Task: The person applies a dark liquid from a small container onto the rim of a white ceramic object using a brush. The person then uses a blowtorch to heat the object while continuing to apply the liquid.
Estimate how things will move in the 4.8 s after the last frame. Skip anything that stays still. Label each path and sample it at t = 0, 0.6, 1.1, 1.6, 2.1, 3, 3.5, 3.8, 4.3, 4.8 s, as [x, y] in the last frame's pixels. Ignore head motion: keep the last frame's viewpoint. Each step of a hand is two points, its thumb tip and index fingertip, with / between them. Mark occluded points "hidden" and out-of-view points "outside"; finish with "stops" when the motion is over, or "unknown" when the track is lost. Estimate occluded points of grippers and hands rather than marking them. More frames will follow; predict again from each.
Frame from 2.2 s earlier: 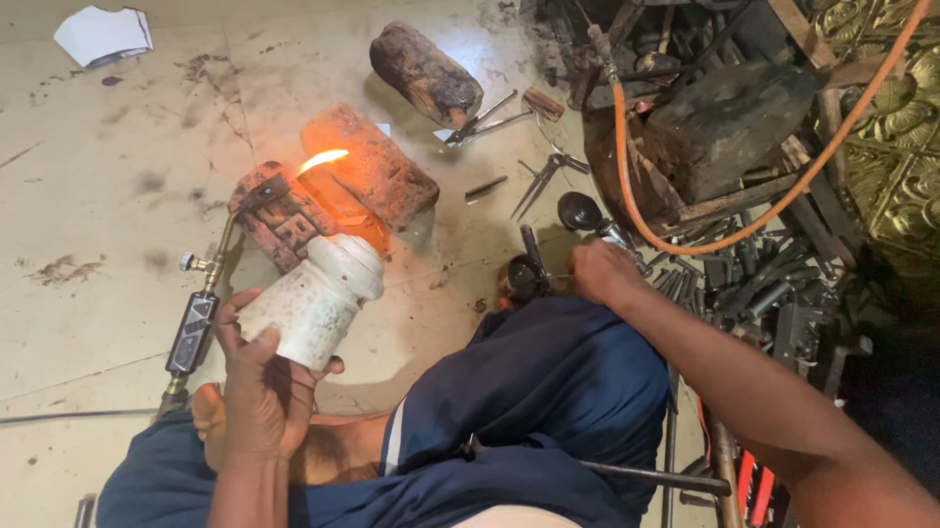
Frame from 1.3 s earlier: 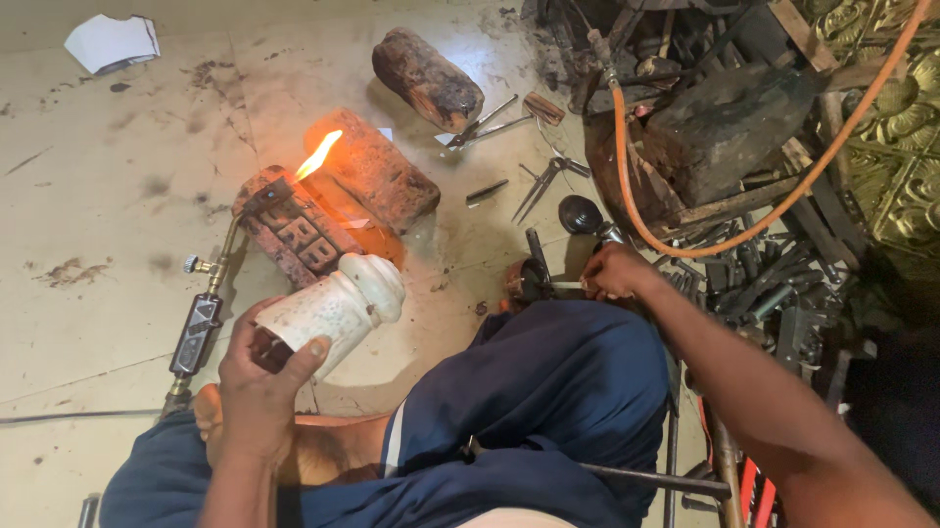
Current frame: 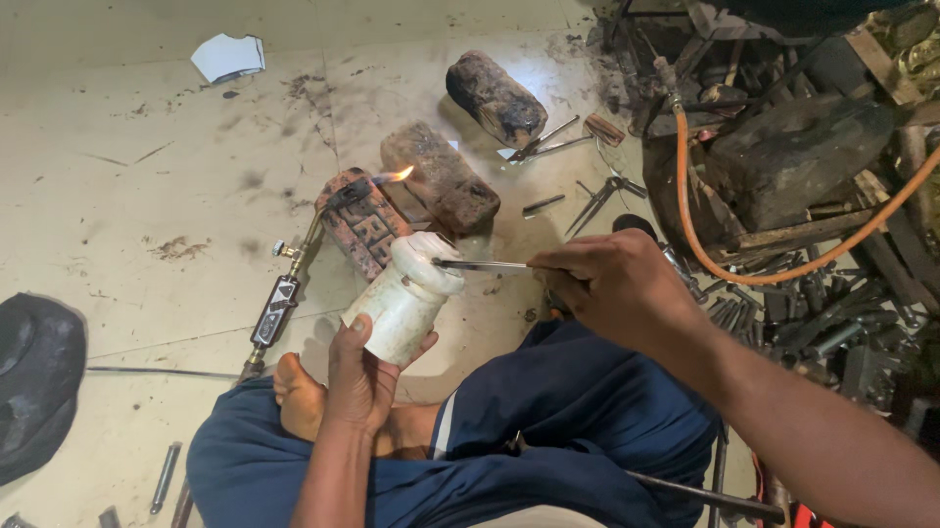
white vase-shaped object: [402, 298] [402, 291] [398, 288] [395, 286] [395, 289] [394, 297] [378, 308] stops
long metal tweezers: [502, 265] [487, 262] [486, 263] [487, 263] [494, 268] [585, 290] [580, 276] [582, 283] [593, 286] [600, 266]
left hand: [362, 316]/[391, 290] [347, 313]/[398, 286] [342, 308]/[395, 282] [336, 305]/[391, 282] [327, 300]/[398, 290] [335, 304]/[381, 297] [320, 318]/[360, 305] [348, 318]/[358, 299] [354, 325]/[345, 295] [319, 303]/[373, 296]
right hand: [545, 276]/[534, 257] [539, 280]/[525, 260] [540, 282]/[525, 263] [541, 278]/[533, 265] [548, 281]/[535, 269] [602, 290]/[599, 286] [597, 275]/[592, 272] [600, 270]/[605, 273] [607, 286]/[607, 295] [618, 271]/[614, 271]

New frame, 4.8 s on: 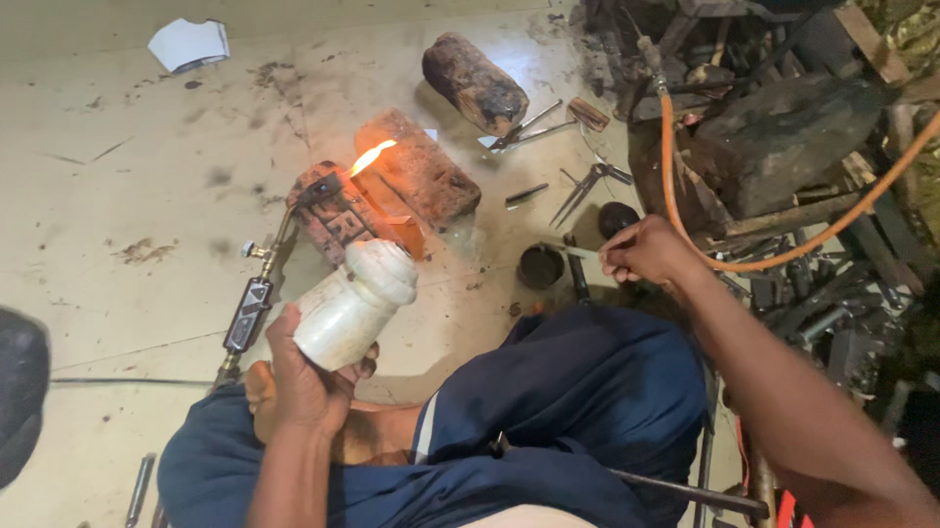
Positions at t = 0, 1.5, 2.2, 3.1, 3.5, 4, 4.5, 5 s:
white vase-shaped object: [355, 304] [363, 296] [358, 293] [356, 295] [344, 291] [378, 299] [373, 302] [353, 313]
long metal tweezers: [585, 252] [455, 273] [458, 271] [464, 273] [531, 249] [583, 273] [591, 273] [582, 255]
left hand: [284, 305]/[345, 295] [288, 303]/[363, 284] [280, 297]/[359, 278] [279, 297]/[366, 285] [271, 300]/[343, 282] [330, 309]/[337, 284] [321, 314]/[333, 289] [284, 310]/[356, 304]
right hand: [603, 257]/[599, 257] [501, 291]/[494, 272] [505, 293]/[497, 272] [511, 294]/[503, 277] [576, 268]/[565, 252] [601, 259]/[602, 264] [605, 273]/[607, 270] [606, 260]/[600, 257]

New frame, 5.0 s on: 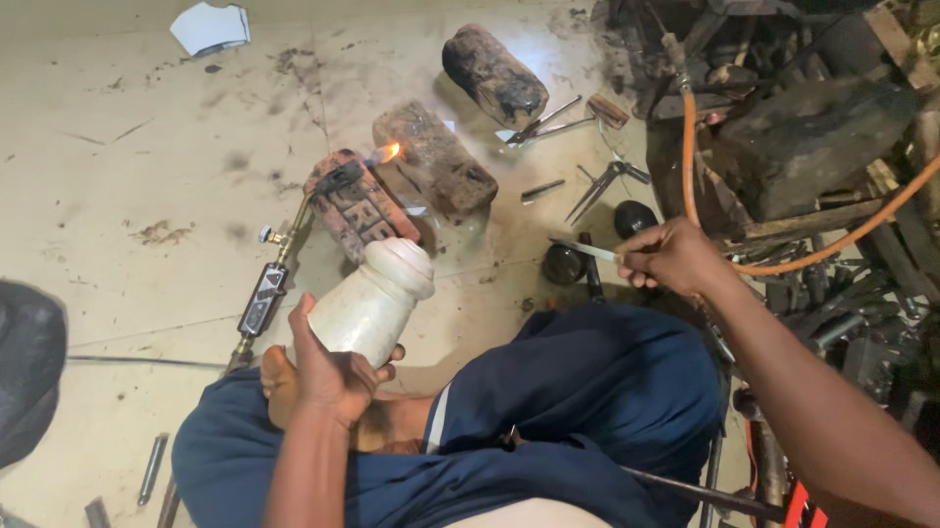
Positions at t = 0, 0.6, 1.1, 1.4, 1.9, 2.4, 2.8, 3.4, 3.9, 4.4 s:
white vase-shaped object: [372, 301] [387, 309] [384, 301] [378, 297] [368, 293] [369, 293] [369, 292] [379, 297] [367, 295] [373, 331]
long metal tweezers: [599, 252] [479, 277] [471, 276] [470, 275] [476, 276] [491, 274] [498, 272] [486, 274] [564, 236] [593, 262]
left hand: [305, 294]/[374, 292] [319, 304]/[398, 303] [312, 296]/[392, 285] [305, 290]/[390, 281] [290, 286]/[392, 283] [290, 286]/[386, 281] [292, 286]/[389, 281] [299, 287]/[401, 287] [279, 291]/[373, 275] [320, 335]/[328, 321]
right hand: [623, 258]/[617, 255] [519, 289]/[511, 271] [523, 295]/[509, 273] [524, 293]/[514, 277] [535, 298]/[524, 277] [543, 303]/[531, 276] [551, 289]/[537, 270] [533, 292]/[527, 277] [608, 257]/[605, 241] [609, 264]/[609, 259]

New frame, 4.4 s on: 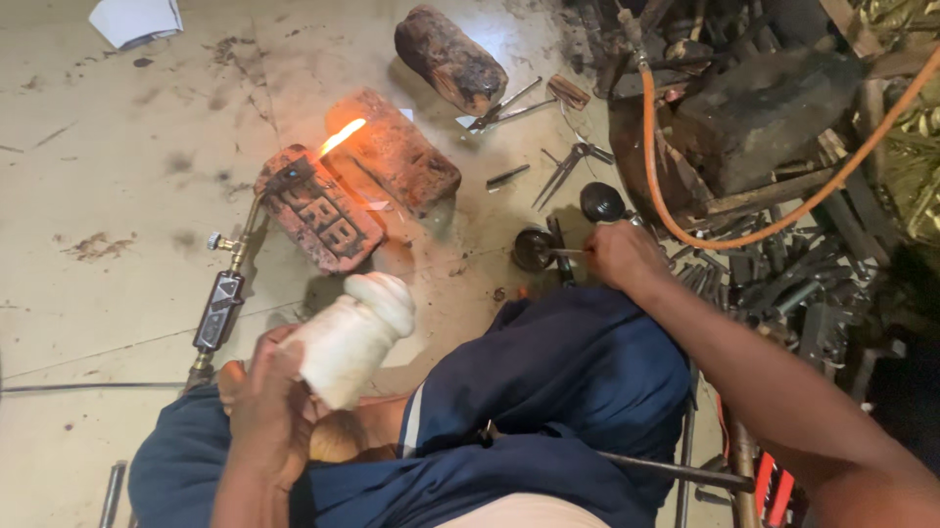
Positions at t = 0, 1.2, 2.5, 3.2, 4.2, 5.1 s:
white vase-shaped object: [350, 337] [444, 373] [357, 326] [377, 320] [386, 324] [377, 326]
long metal tweezers: [570, 252] [585, 268] [588, 270] [511, 291] [475, 302] [518, 303]
left hand: [292, 346]/[301, 329] [447, 395]/[428, 343] [319, 342]/[310, 305] [315, 328]/[368, 319] [314, 337]/[392, 317] [300, 334]/[400, 318]
right hand: [586, 254]/[585, 249] [602, 269]/[599, 261] [605, 270]/[604, 276] [551, 301]/[540, 283] [525, 317]/[512, 301] [567, 321]/[551, 300]

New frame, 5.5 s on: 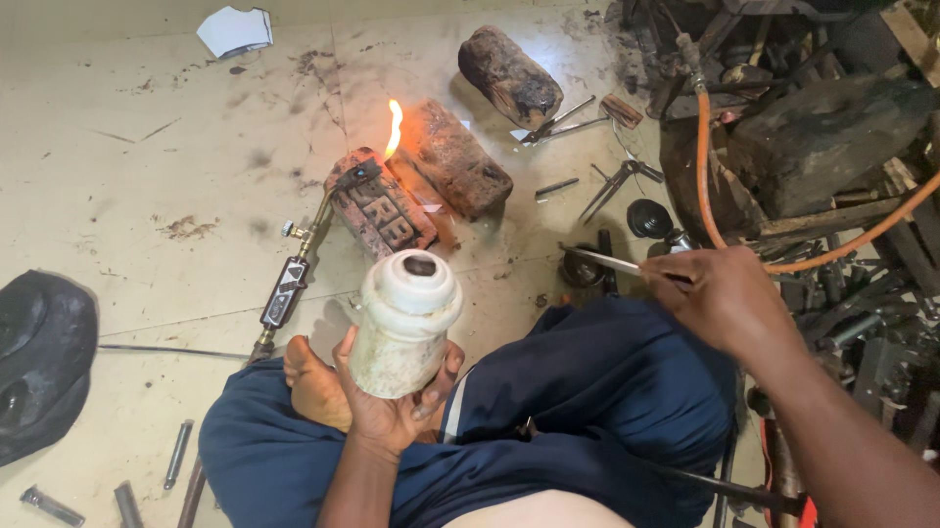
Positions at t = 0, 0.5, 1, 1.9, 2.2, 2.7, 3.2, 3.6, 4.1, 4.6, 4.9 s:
white vase-shaped object: [404, 323] [393, 331] [411, 313] [409, 191] [408, 186] [413, 182] [411, 185] [440, 174] [444, 181] stops
long metal tweezers: [614, 263] [629, 277] [615, 249] [594, 261] stops
left hand: [340, 320]/[441, 318] [331, 336]/[417, 320] [357, 331]/[399, 312] [414, 194]/[365, 170] [406, 193]/[362, 162] [411, 196]/[370, 157] [405, 202]/[387, 183] [415, 183]/[432, 177] [445, 162]/[452, 164] [445, 152]/[457, 158] [451, 152]/[465, 158]
right hand: [650, 281]/[649, 263] [646, 287]/[645, 270] [635, 268]/[639, 253] [613, 273]/[614, 262] [612, 274]/[616, 265] stops

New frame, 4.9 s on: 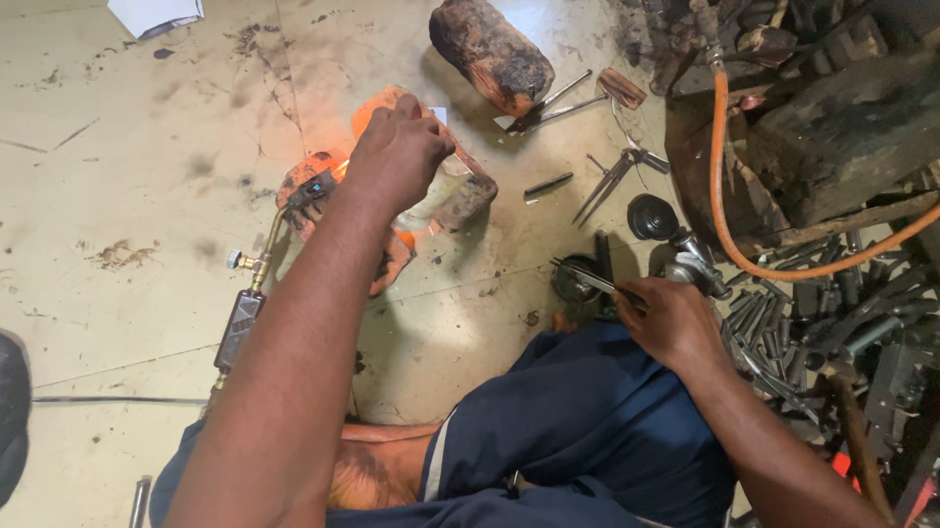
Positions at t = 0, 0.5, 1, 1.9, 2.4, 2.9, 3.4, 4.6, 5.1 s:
long metal tweezers: [596, 282] [596, 282] [591, 282] [596, 265] [594, 268] [596, 281] [474, 356] [457, 376] [457, 376]
gas blowtorch: [253, 289] [253, 289] [253, 289] [253, 289] [279, 272] [158, 386] [303, 450] [368, 374] [362, 383]
left hand: [431, 151]/[449, 156] [434, 170]/[461, 145] [357, 257]/[296, 261] [279, 296]/[209, 257] [309, 284]/[283, 272] [227, 369]/[230, 347] [349, 427]/[346, 428] [393, 421]/[389, 423] [393, 417]/[386, 434]
right hand: [621, 301]/[621, 287] [614, 297]/[618, 284] [613, 302]/[612, 283] [627, 293]/[635, 270] [633, 301]/[636, 278] [632, 312]/[632, 284] [504, 372]/[507, 361] [339, 387]/[347, 365] [341, 393]/[348, 383]

